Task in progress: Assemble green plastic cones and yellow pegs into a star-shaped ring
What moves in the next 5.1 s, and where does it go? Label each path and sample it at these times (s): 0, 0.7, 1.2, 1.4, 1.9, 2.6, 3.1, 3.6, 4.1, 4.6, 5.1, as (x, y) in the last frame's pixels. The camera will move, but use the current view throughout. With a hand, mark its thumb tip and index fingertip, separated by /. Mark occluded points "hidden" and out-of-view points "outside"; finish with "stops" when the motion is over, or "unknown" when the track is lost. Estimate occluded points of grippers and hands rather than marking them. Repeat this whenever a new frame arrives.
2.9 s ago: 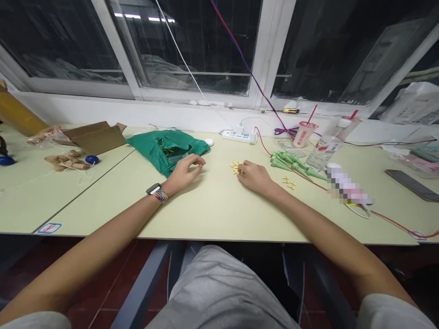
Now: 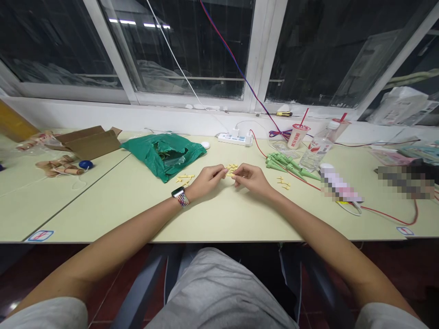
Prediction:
small yellow peg: (230, 175) (229, 174) (209, 167) (209, 170) hidden hidden hidden hidden hidden hidden hidden
left hand: (228, 171)/(222, 180) (232, 177)/(228, 178) (209, 168)/(210, 168) (206, 171)/(207, 170) (209, 172)/(210, 173) (207, 173)/(207, 175) (214, 170)/(215, 171) (230, 180)/(227, 180) (230, 182)/(226, 184) (233, 176)/(228, 186) (234, 179)/(229, 179)
right hand: (231, 177)/(235, 176) (231, 177)/(235, 177) (275, 170)/(272, 170) (281, 175)/(278, 175) (282, 175)/(279, 176) (260, 173)/(256, 174) (241, 176)/(238, 177) (231, 179)/(231, 179) (233, 183)/(232, 184) (236, 176)/(235, 181) (236, 176)/(236, 180)

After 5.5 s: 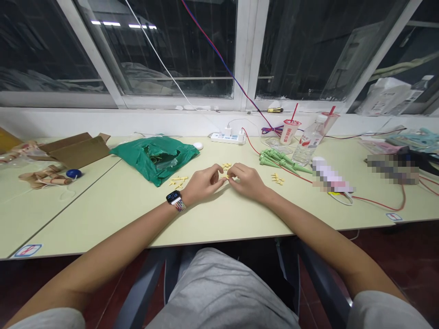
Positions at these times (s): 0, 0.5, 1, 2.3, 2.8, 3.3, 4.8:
small yellow peg: (226, 178) (226, 177) (226, 176) (196, 166) hidden hidden hidden
left hand: (226, 179)/(223, 177) (226, 179)/(222, 180) (224, 176)/(221, 181) (195, 168)/(195, 170) (193, 172)/(191, 174) (196, 173)/(191, 176) (221, 180)/(225, 178)
right hand: (231, 176)/(230, 179) (231, 177)/(230, 179) (230, 177)/(230, 179) (278, 171)/(274, 171) (278, 173)/(273, 173) (279, 175)/(276, 174) (223, 181)/(223, 172)

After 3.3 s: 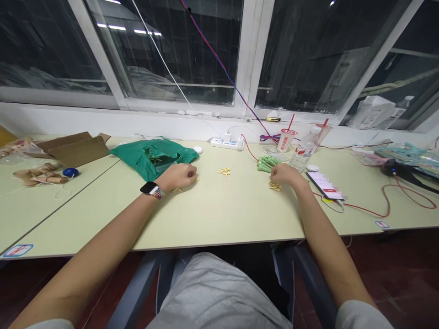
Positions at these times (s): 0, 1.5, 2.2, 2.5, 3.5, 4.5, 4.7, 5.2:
small yellow peg: hidden (222, 178) (221, 182) (222, 184) (223, 186) (223, 185) (224, 185) (199, 171)
left hand: (195, 177)/(191, 180) (220, 184)/(224, 182) (219, 185)/(223, 182) (220, 186)/(221, 186) (221, 184)/(216, 189) (221, 184)/(217, 189) (222, 185)/(219, 187) (199, 169)/(201, 171)
right hand: (276, 181)/(273, 181) (222, 185)/(222, 177) (222, 185)/(224, 188) (223, 187)/(224, 190) (224, 189)/(225, 189) (226, 189)/(226, 189) (226, 188)/(226, 188) (265, 175)/(263, 176)

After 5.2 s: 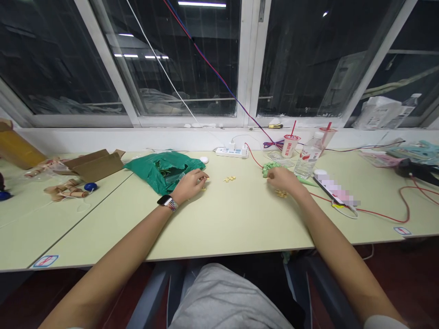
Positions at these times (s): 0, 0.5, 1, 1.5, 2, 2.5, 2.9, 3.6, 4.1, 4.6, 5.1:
left hand: (206, 178)/(208, 180) (204, 184)/(205, 186) (209, 185)/(206, 188) (209, 185)/(208, 188) (209, 185)/(209, 188) (210, 185)/(211, 187) (211, 186)/(214, 186) (218, 185)/(217, 187) (218, 186)/(217, 190) (220, 184)/(217, 189) (218, 180)/(211, 187)
right hand: (271, 181)/(269, 182) (281, 187)/(277, 186) (284, 188)/(279, 188) (269, 179)/(265, 181) (223, 185)/(222, 187) (229, 185)/(225, 188) (229, 186)/(223, 188) (220, 184)/(217, 186) (221, 186)/(219, 191) (222, 186)/(217, 187) (221, 183)/(218, 185)

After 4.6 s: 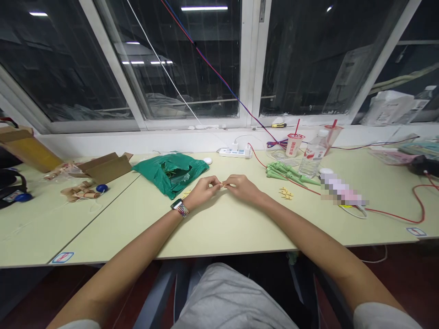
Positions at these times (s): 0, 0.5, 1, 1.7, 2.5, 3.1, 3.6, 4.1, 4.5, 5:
small yellow peg: (224, 186) (221, 181) (224, 181) (221, 181) (223, 182) (222, 182) (208, 175) hidden hidden hidden
left hand: (224, 184)/(221, 189) (222, 180)/(216, 187) (223, 181)/(220, 189) (223, 182)/(219, 187) (221, 180)/(218, 187) (223, 182)/(221, 185) (209, 176)/(210, 176) (209, 183)/(209, 186) (210, 184)/(210, 186) (211, 187)/(212, 188)
right hand: (226, 186)/(221, 187) (225, 183)/(222, 185) (226, 181)/(223, 183) (225, 183)/(223, 185) (225, 184)/(223, 186) (226, 183)/(224, 185) (265, 177)/(262, 178) (287, 184)/(283, 183) (287, 186)/(282, 185) (286, 188)/(283, 190)

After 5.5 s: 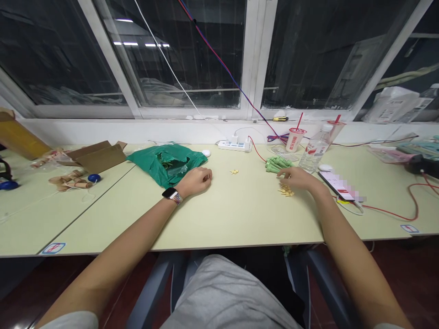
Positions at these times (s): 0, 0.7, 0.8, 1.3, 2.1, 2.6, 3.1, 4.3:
small yellow peg: hidden hidden hidden (235, 173) (231, 177) (229, 178) (221, 175) (220, 179)
left hand: (208, 180)/(210, 182) (200, 160)/(203, 166) (200, 159)/(203, 166) (202, 161)/(205, 168) (210, 168)/(211, 174) (212, 169)/(211, 176) (218, 177)/(219, 174) (219, 174)/(211, 185)
right hand: (282, 181)/(278, 179) (237, 175)/(235, 177) (237, 174)/(234, 176) (238, 176)/(236, 177) (232, 180)/(228, 181) (230, 180)/(228, 180) (224, 175)/(224, 174) (219, 180)/(220, 180)

